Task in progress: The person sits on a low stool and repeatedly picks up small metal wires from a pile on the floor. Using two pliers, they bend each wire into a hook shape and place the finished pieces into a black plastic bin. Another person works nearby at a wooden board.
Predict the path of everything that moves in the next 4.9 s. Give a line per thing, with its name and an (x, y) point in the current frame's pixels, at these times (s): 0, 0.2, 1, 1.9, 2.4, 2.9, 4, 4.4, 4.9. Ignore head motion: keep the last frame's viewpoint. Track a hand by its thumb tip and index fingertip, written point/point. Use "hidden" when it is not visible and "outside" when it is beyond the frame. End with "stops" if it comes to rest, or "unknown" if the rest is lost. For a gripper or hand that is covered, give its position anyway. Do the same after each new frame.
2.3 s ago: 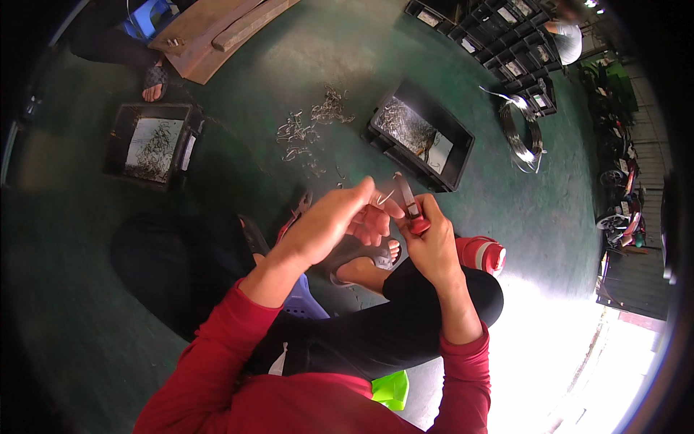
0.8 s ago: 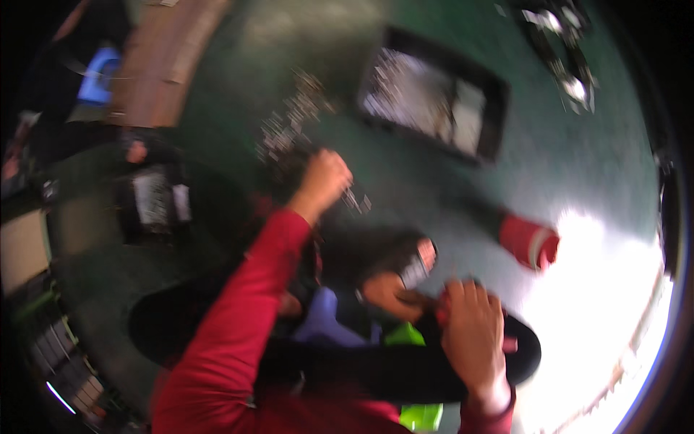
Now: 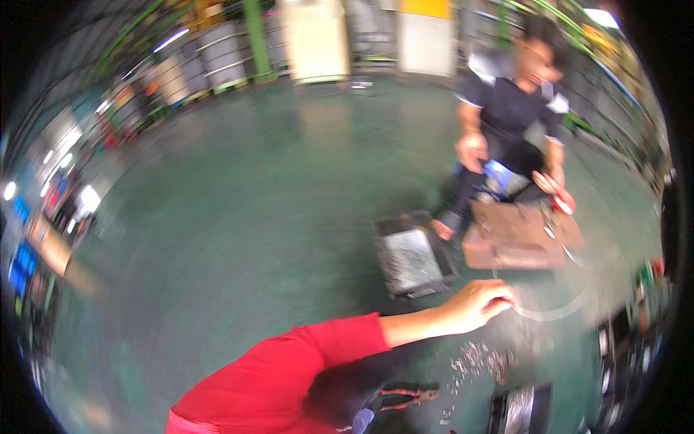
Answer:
red-handled pliers: hidden hidden hidden (526, 414) (526, 382) (527, 381) stops
long curved metal wire: (548, 317) (502, 308) hidden hidden hidden hidden hidden hidden hidden
left hand: (504, 310)/(508, 305) (476, 283)/(475, 280) (498, 324)/(498, 322) (530, 400)/(535, 406) (525, 370)/(528, 374) stops
right hand: outside (472, 410)/(475, 409) (475, 416)/(482, 417) (511, 423)/(543, 399) unknown

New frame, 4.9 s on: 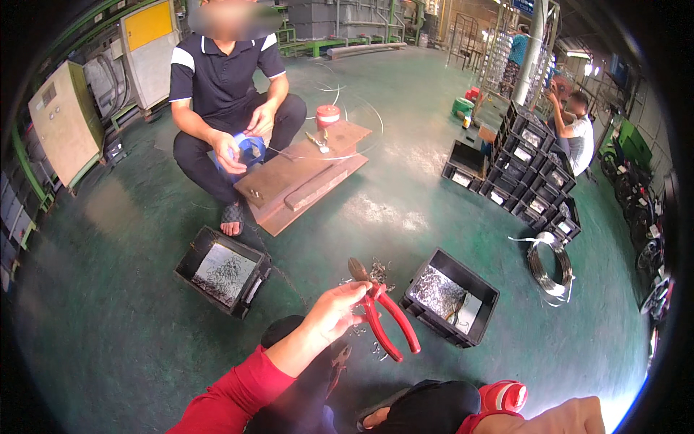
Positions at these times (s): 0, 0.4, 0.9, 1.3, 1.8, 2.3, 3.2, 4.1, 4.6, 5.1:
red-handled pliers: (373, 292) (379, 298) (453, 321) (424, 334) (404, 340) (404, 345) (414, 346) (420, 342) (421, 338) (398, 351)
small metal wire hook: hidden hidden hidden (362, 289) (368, 299) (377, 304) (387, 314) (396, 316) (399, 310) (371, 292)
left hand: (362, 287)/(371, 285) (366, 292)/(379, 290) (442, 310)/(449, 309) (355, 293)/(361, 285) (359, 303)/(369, 299) (367, 309)/(380, 305) (375, 320)/(391, 315) (388, 323)/(400, 313) (388, 321)/(399, 313) (370, 297)/(374, 294)

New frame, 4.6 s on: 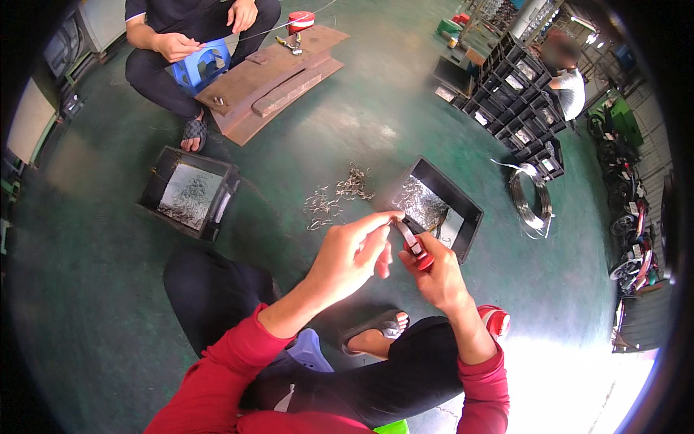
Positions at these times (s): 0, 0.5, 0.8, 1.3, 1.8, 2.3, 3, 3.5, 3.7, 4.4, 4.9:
red-handled pliers: (419, 252) (396, 266) (394, 266) (394, 266) (392, 266) (392, 266) (404, 260) (464, 227) (464, 227) (444, 231) (425, 227)
dark pliers with worn red grips: (323, 282) (323, 282) (323, 282) (323, 282) (323, 282) (323, 282) (323, 282) (323, 282) (327, 280) (406, 218) (403, 219)
small metal wire hook: (395, 217) (364, 193) (377, 202) (382, 205) (385, 206) (384, 206) (389, 203) (471, 171) (472, 173) (433, 178) (412, 174)
left hand: (386, 230)/(397, 220) (364, 199)/(366, 196) (367, 203)/(369, 198) (368, 210)/(372, 203) (368, 212)/(372, 206) (370, 211)/(374, 204) (367, 216)/(369, 203) (318, 308)/(311, 279) (310, 307)/(308, 279) (375, 246)/(371, 217) (372, 251)/(373, 216)
right hand: (403, 258)/(413, 247) (388, 278)/(372, 279) (387, 275)/(367, 276) (387, 274)/(367, 276) (384, 271)/(363, 276) (384, 268)/(363, 275) (392, 262)/(385, 273) (450, 219)/(443, 228) (455, 218)/(445, 228) (426, 226)/(423, 246) (408, 223)/(411, 242)

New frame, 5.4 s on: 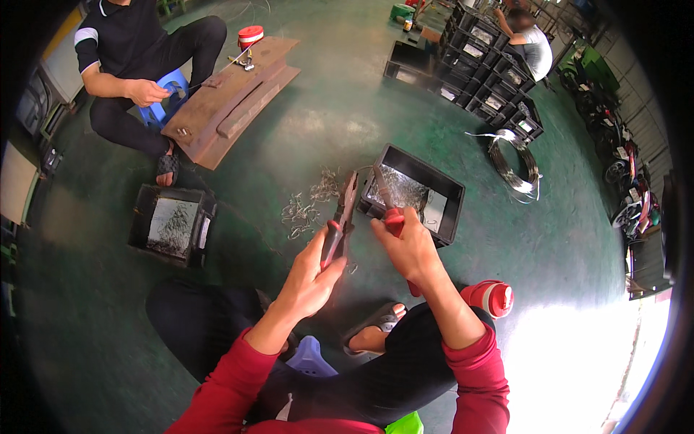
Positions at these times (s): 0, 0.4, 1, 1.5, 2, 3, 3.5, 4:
red-handled pliers: (393, 217) (400, 219) (418, 219) (416, 230) (405, 244) (395, 258) (419, 300) (430, 309)
dark pliers with worn red grips: (343, 217) (340, 225) (351, 230) (323, 284) (311, 297) stops
small metal wire hook: (367, 166) (370, 172) (395, 171) (383, 188) (368, 208) (358, 217) hidden hidden
left hand: (341, 261)/(337, 230) (341, 271)/(343, 239) (351, 269)/(349, 239) (327, 286)/(318, 277) (361, 220)/(361, 209) (345, 220)/(360, 217) (387, 206)/(382, 200) (339, 258)/(340, 256)
right hand: (375, 222)/(398, 225) (387, 224)/(408, 215) (399, 221)/(406, 231) (402, 230)/(397, 248) (393, 260)/(409, 249) (384, 276)/(391, 269) (420, 314)/(434, 302) (434, 322)/(444, 309)

